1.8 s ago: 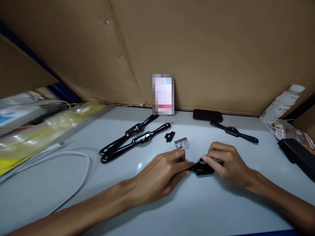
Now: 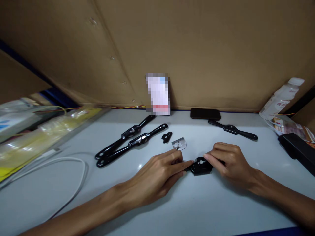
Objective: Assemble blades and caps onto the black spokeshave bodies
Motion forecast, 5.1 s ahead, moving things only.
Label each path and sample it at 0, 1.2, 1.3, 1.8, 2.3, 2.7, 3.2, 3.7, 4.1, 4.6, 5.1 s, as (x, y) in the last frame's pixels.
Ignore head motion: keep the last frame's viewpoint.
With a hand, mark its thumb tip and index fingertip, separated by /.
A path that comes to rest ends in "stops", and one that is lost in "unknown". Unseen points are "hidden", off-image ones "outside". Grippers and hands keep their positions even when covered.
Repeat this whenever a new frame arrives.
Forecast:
black spokeshave: (201, 167) (198, 168) (199, 168) (199, 168) (202, 167) (198, 168) (196, 169) (200, 181) (200, 181) (204, 185) (181, 178)
slotted steel blade: (179, 144) (179, 144) (179, 144) (179, 144) (179, 144) (179, 144) (179, 144) (179, 143) (183, 145) (184, 146) (191, 142)
small black cap: (166, 137) (166, 137) (166, 137) (166, 137) (166, 137) (166, 137) (166, 137) (166, 137) (185, 137) (196, 139) (204, 137)
silver wing screw: (201, 162) (199, 161) (200, 161) (201, 161) (201, 162) (201, 162) (201, 167) (202, 174) (203, 174) hidden hidden
left hand: (183, 169)/(196, 162) (183, 169)/(196, 163) (183, 169)/(196, 163) (183, 168)/(196, 163) (183, 168)/(196, 162) (183, 169)/(197, 162) (181, 169)/(195, 166) (184, 171)/(194, 165) (184, 164)/(192, 147) (198, 221)/(214, 193) (181, 186)/(184, 188)
right hand: (205, 153)/(209, 166) (200, 166)/(200, 170) (202, 161)/(203, 167) (201, 163)/(209, 173) (207, 151)/(211, 164) (199, 163)/(205, 164) (198, 161)/(202, 167) (204, 149)/(201, 149) (205, 148)/(201, 150) (197, 162)/(185, 148) (194, 160)/(186, 146)

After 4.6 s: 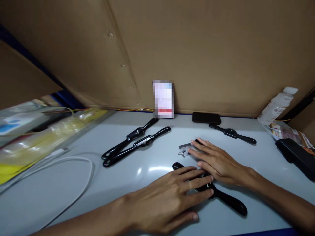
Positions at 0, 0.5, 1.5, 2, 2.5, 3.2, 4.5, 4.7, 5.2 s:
black spokeshave: (206, 185) (184, 178) (153, 175) (147, 168) (149, 154) (144, 150) stops
black spokeshave: (230, 133) (230, 133) (230, 133) (230, 133) (230, 133) (231, 132) (199, 147) stops
slotted steel blade: (186, 148) (193, 144) (192, 146) (193, 145) (193, 146) (192, 154) (185, 173) stops
small black cap: (198, 142) (206, 140) (210, 139) (210, 139) (209, 141) (214, 163) stops
silver wing screw: (183, 153) (183, 153) (183, 153) (183, 153) (183, 159) (208, 166) stops
left hand: (200, 220)/(215, 194) (184, 186)/(186, 188) (171, 170)/(163, 175) (166, 154)/(158, 160) (167, 144)/(161, 148) (182, 159)/(189, 149) (184, 163)/(194, 149) (182, 164)/(190, 161) (188, 178)/(193, 165)
right hand: (198, 164)/(188, 151) (196, 162)/(188, 148) (196, 161)/(192, 149) (195, 162)/(192, 149) (191, 175)/(182, 159) (216, 139)/(220, 130) (200, 165)/(192, 155) (206, 161)/(198, 163) (204, 162)/(204, 164)

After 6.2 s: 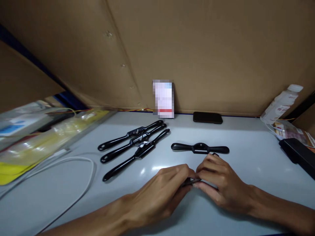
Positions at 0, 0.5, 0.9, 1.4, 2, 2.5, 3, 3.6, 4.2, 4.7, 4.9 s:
black spokeshave: (200, 149) (200, 149) (204, 157) stops
slotted steel blade: (193, 181) (208, 143) (203, 146) (203, 151) (201, 153) stops
small black cap: (215, 164) (215, 164) (215, 164) (215, 164) (215, 164) (215, 164) (215, 164) (215, 171) (199, 155) stops
silver wing screw: (209, 166) (209, 166) (209, 166) (209, 166) (209, 166) (209, 168) (222, 151) (219, 147) stops
left hand: (190, 183)/(195, 184) (181, 153)/(187, 149) (184, 159)/(192, 155) (179, 158)/(189, 154) (182, 159)/(186, 157) (184, 160)/(187, 155) (181, 159)/(188, 155) (181, 159)/(187, 155) (181, 159)/(186, 159) (181, 159)/(187, 156) (182, 159)/(188, 156)
right hand: (193, 182)/(195, 186) (214, 142)/(213, 148) (209, 142)/(210, 149) (207, 143)/(209, 150) (210, 143)/(209, 149) (210, 167)/(208, 172) (221, 148)/(222, 152) (218, 169)/(221, 169) (205, 149)/(204, 155) (223, 137)/(222, 137) (217, 145)/(218, 147)

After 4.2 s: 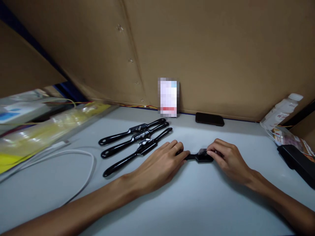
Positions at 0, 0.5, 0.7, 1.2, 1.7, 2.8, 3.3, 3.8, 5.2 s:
black spokeshave: (204, 157) (204, 157) (204, 157) (204, 157) (205, 160) (206, 162) stops
small black cap: (205, 156) (207, 163) stops
silver wing screw: (221, 149) (221, 149) (220, 148) (214, 145) (204, 155) (205, 156) (206, 156) (208, 158) (209, 159)
left hand: (184, 159)/(187, 159) (184, 159)/(189, 156) (184, 159)/(189, 156) (177, 157)/(195, 153) (178, 161)/(196, 156) (178, 164)/(197, 158) stops
right hand: (208, 151)/(206, 156) (225, 140)/(223, 140) (219, 148)/(219, 149) (215, 144)/(212, 147) (208, 153)/(205, 159) (205, 156)/(204, 160) (207, 153)/(211, 161) (208, 151)/(209, 155) (208, 154)/(213, 169)

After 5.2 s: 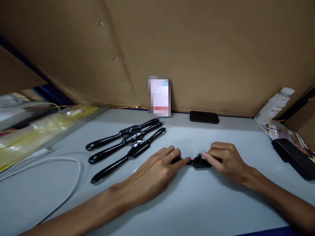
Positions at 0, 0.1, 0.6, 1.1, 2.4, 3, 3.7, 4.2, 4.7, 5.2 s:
black spokeshave: (201, 162) (200, 162) (200, 162) (200, 162) (192, 169) stops
small black cap: (201, 161) (201, 161) (201, 161) (201, 161) (192, 168) stops
silver wing screw: (203, 157) (199, 156) (201, 157) (200, 157) (192, 164) stops
left hand: (171, 165)/(192, 159) (171, 165)/(192, 158) (171, 165)/(191, 159) (170, 165)/(192, 159) (186, 174)/(190, 160) (185, 173)/(187, 164) (185, 175)/(177, 174) stops
right hand: (202, 152)/(207, 166) (201, 155)/(205, 167) (199, 156)/(203, 166) (201, 153)/(204, 164) (204, 171)/(196, 167) (205, 170)/(195, 167) (207, 168)/(202, 172) (208, 167)/(192, 161) (208, 167)/(193, 163) (207, 167)/(195, 165)

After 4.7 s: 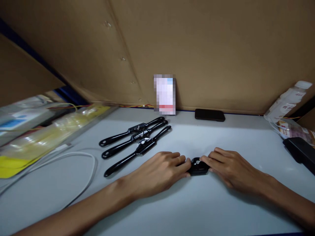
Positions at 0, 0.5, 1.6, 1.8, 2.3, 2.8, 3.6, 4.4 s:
black spokeshave: (198, 167) (199, 167) (207, 145) (207, 143) (207, 143) (207, 143) (206, 144) (197, 150)
black spokeshave: (138, 128) (138, 128) (138, 128) (139, 127) (142, 127) (141, 126) (128, 118) (170, 167)
left hand: (191, 172)/(184, 172) (192, 172)/(183, 173) (140, 122)/(141, 124) (138, 127)/(137, 123) (144, 125)/(143, 120) (144, 123)/(142, 118) (137, 122)/(137, 117) (195, 169)/(193, 151)
right hand: (214, 166)/(199, 161) (213, 166)/(200, 164) (219, 144)/(211, 146) (219, 144)/(211, 144) (218, 143)/(210, 143) (218, 143)/(210, 143) (222, 144)/(212, 146) (199, 154)/(204, 160)

